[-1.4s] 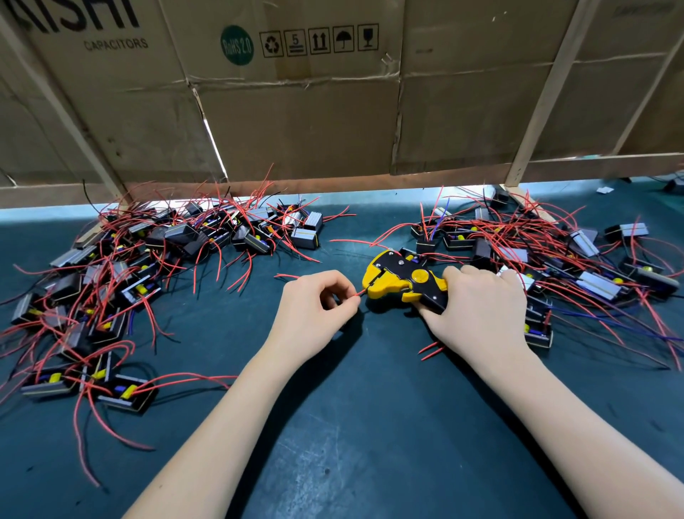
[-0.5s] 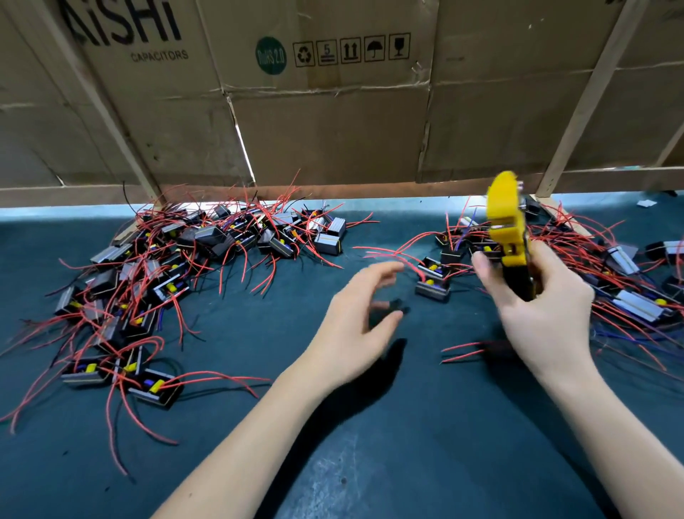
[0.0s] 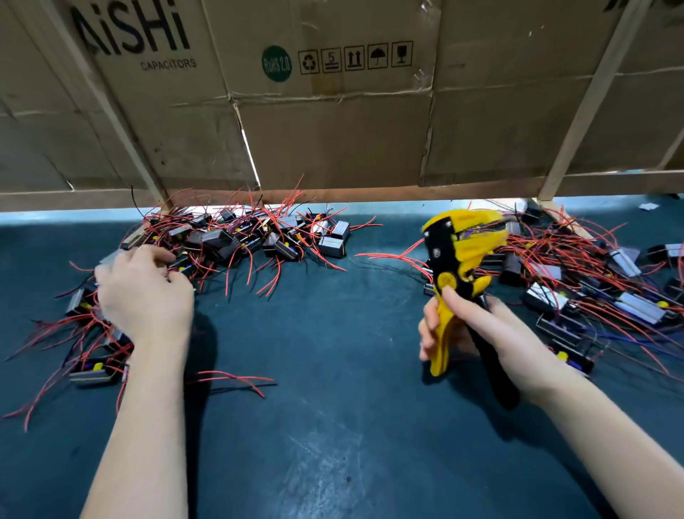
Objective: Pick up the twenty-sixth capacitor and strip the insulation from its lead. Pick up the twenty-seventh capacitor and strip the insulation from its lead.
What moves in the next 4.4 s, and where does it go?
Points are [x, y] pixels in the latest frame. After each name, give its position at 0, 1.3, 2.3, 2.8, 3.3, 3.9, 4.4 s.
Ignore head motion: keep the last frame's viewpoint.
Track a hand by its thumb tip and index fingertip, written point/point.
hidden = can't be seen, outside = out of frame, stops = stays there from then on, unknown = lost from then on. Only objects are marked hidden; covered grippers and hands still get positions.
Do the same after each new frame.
yellow and black wire stripper: [460, 284] [466, 279] [481, 281] [458, 286] [458, 291] [471, 288] [461, 292]
black capacitor with red leads: hidden [347, 306] [360, 336] hidden hidden [345, 339] [352, 338]
left hand: [165, 281]/[167, 267] [348, 301]/[346, 301] [391, 300]/[397, 319] [389, 321]/[380, 339] [389, 323]/[377, 343] [382, 301]/[378, 317] [383, 306]/[379, 321]
right hand: [442, 295]/[434, 331] [453, 297]/[435, 308] [466, 294]/[508, 300] [448, 310]/[494, 304] [450, 310]/[496, 318] [460, 307]/[508, 303] [450, 313]/[497, 313]

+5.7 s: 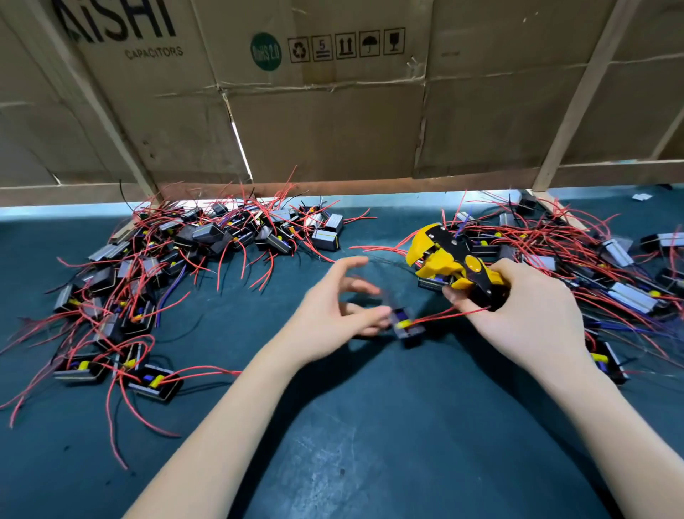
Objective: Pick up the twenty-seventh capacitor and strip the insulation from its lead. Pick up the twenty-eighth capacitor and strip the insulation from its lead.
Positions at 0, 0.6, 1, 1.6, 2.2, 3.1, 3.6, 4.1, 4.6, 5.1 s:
yellow and black wire stripper: [468, 270] [478, 264] [491, 258] [491, 260] [497, 260] [500, 261] [444, 294] [448, 285] [462, 276] [447, 285]
black capacitor with red leads: [405, 324] [427, 296] [442, 276] [442, 276] [442, 276] [442, 276] hidden hidden hidden hidden
black capacitor with red leads: hidden hidden hidden [313, 290] [319, 308] [301, 290] [300, 286] [322, 307] [344, 326] [348, 330]
left hand: [384, 315]/[375, 271] [222, 286]/[222, 263] [287, 260]/[299, 253] [328, 287]/[336, 258] [333, 272]/[317, 277] [321, 284]/[316, 293] [319, 280]/[320, 288] [336, 283]/[341, 292] [360, 295]/[353, 299] [365, 296]/[366, 309]
right hand: [447, 289]/[483, 295] [463, 276]/[453, 317] [474, 257]/[465, 299] [473, 267]/[459, 308] [473, 264]/[466, 292] [470, 274]/[448, 303] [419, 310]/[408, 330] [416, 312]/[428, 332] [448, 296]/[497, 304] [443, 314]/[487, 300]

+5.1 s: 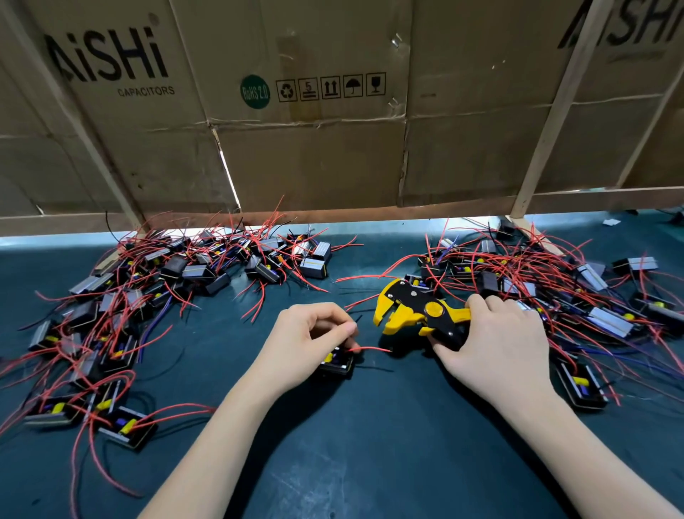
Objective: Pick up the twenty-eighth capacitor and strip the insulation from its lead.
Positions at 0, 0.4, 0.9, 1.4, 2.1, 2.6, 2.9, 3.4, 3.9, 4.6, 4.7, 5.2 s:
yellow and black wire stripper: [433, 312] [429, 311] [421, 311] [422, 308] [434, 308] [435, 309] [435, 303] [464, 287] [462, 298] [481, 281] [479, 282] [471, 287]
black capacitor with red leads: [337, 362] [342, 368] [341, 369] [339, 370] [343, 355] [344, 356] [345, 355] [431, 340] hidden hidden hidden hidden
black capacitor with red leads: hidden hidden hidden hidden hidden hidden hidden [266, 272] [266, 272] [310, 299] [296, 295] [296, 295]
left hand: [353, 326]/[355, 339] [358, 337]/[360, 349] [357, 336]/[358, 349] [366, 345]/[361, 354] [360, 324]/[356, 333] [365, 328]/[361, 336] [368, 329]/[359, 332] [394, 342]/[379, 295] [250, 308]/[242, 312] [334, 332]/[313, 332] [317, 336]/[304, 332] [200, 314]/[216, 307]
right hand: [430, 342]/[473, 326] [427, 340]/[470, 325] [420, 340]/[461, 330] [422, 336]/[467, 329] [427, 334]/[471, 327] [421, 328]/[469, 335] [422, 321]/[471, 329] [449, 305]/[492, 311] [436, 324]/[438, 345] [459, 289]/[449, 324] [458, 291]/[455, 328] [450, 298]/[450, 332]

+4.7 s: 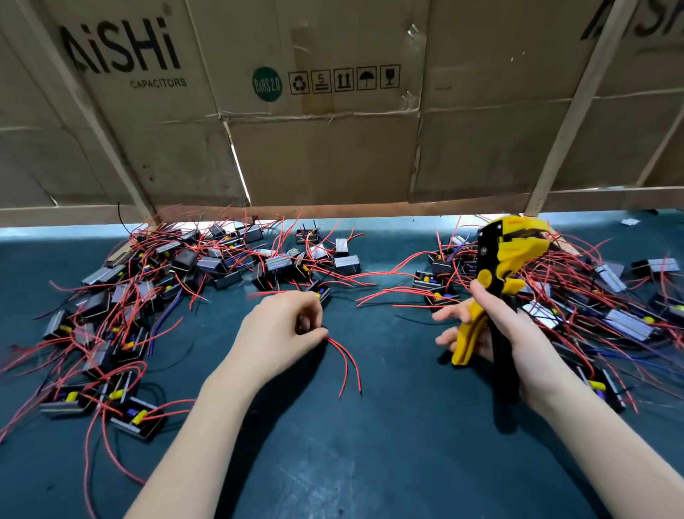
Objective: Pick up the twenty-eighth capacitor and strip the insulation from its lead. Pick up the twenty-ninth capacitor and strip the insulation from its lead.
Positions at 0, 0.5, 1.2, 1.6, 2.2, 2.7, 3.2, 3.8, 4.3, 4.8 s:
yellow and black wire stripper: [494, 281] [486, 287] [460, 301] [465, 301] [448, 314] [455, 312] stops
black capacitor with red leads: [317, 293] [317, 293] [336, 303] [363, 339] [369, 370] [372, 370] [376, 377] [365, 381] stops
left hand: [326, 332]/[313, 327] [210, 307]/[225, 301] [344, 317]/[343, 275] [385, 342]/[386, 322] [389, 336]/[379, 355] [391, 341]/[381, 338] [387, 343]/[387, 345] [387, 342]/[386, 344] [370, 352]/[381, 350] [391, 356]/[386, 358]
right hand: [472, 290]/[467, 327] [464, 297]/[462, 331] [436, 317]/[423, 339] [438, 322]/[481, 343] [449, 351]/[490, 330] [450, 339]/[494, 329] stops

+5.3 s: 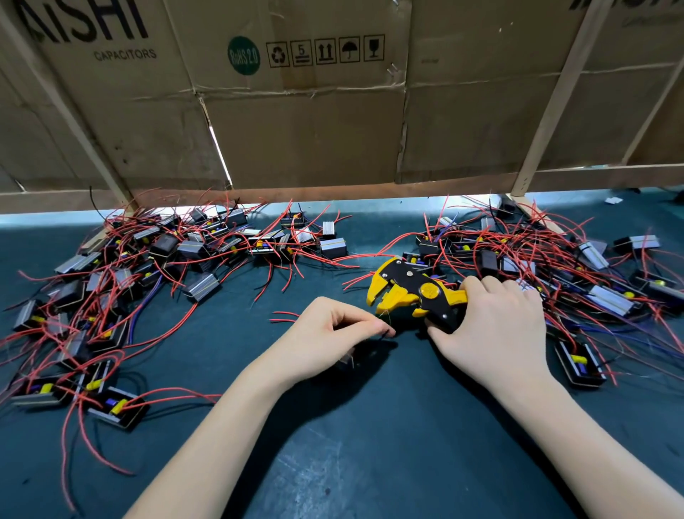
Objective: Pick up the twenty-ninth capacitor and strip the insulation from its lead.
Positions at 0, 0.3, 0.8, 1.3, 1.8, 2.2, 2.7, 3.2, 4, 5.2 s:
yellow and black wire stripper: [429, 293] [431, 293] [427, 305] [453, 279] [426, 296] [423, 297] [424, 300] [442, 288] [435, 300] [432, 301]
black capacitor with red leads: [346, 356] [351, 357] [338, 341] [350, 360] [347, 349] [346, 357] [339, 359] [337, 359] [341, 365] [345, 349]
left hand: [380, 325]/[395, 333] [363, 329]/[388, 329] [351, 316]/[351, 314] [375, 335]/[390, 337] [368, 319]/[355, 315] [366, 325]/[350, 318] [365, 326]/[349, 318] [368, 340]/[369, 333] [376, 360]/[370, 358] [371, 328]/[368, 340]
right hand: [431, 327]/[468, 307] [433, 325]/[470, 306] [423, 338]/[456, 316] [449, 308]/[488, 294] [429, 328]/[463, 305] [424, 328]/[463, 315] [417, 324]/[462, 325] [433, 314]/[478, 301] [435, 328]/[473, 311] [424, 333]/[472, 329]

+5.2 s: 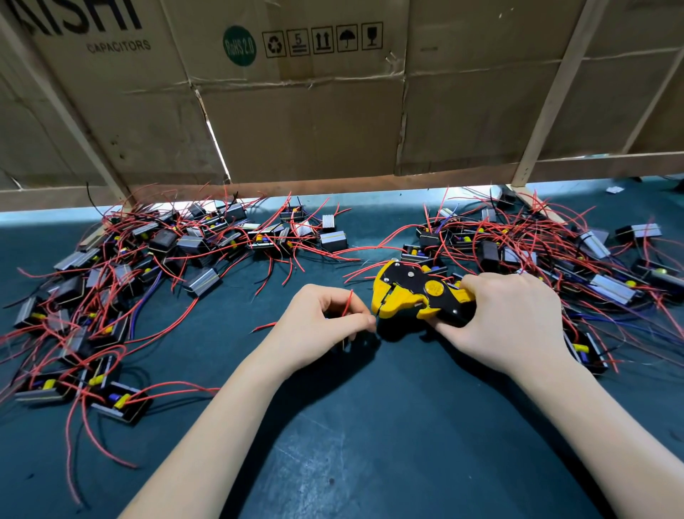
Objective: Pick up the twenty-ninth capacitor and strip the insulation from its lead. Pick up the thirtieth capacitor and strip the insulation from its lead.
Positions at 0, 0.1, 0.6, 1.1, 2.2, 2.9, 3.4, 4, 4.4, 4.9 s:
yellow and black wire stripper: [433, 292] [433, 290] [463, 265] [487, 249] [474, 273] [491, 256] [474, 259] [437, 307] [415, 329] [447, 274]
black capacitor with red leads: [346, 341] [346, 341] [341, 340] [439, 280] [439, 280] [439, 280] [439, 280] [439, 280] [439, 280] hidden
black capacitor with red leads: [202, 281] [202, 281] [202, 281] [202, 281] [310, 300] [322, 335] [331, 345] [325, 345] [322, 344] [328, 360]
left hand: [372, 319]/[370, 332] [372, 318]/[370, 330] [367, 326]/[336, 310] [312, 278]/[301, 229] [322, 301]/[329, 286] [345, 287]/[345, 295] [356, 289]/[355, 303] [358, 296]/[353, 310] [354, 298]/[351, 309] [375, 316]/[368, 329]
right hand: [426, 324]/[474, 319] [421, 318]/[471, 320] [443, 284]/[493, 292] [458, 270]/[492, 271] [455, 292]/[459, 321] [467, 263]/[459, 304] [445, 270]/[468, 283] [398, 348]/[381, 318] [391, 336]/[412, 336] [432, 291]/[472, 294]

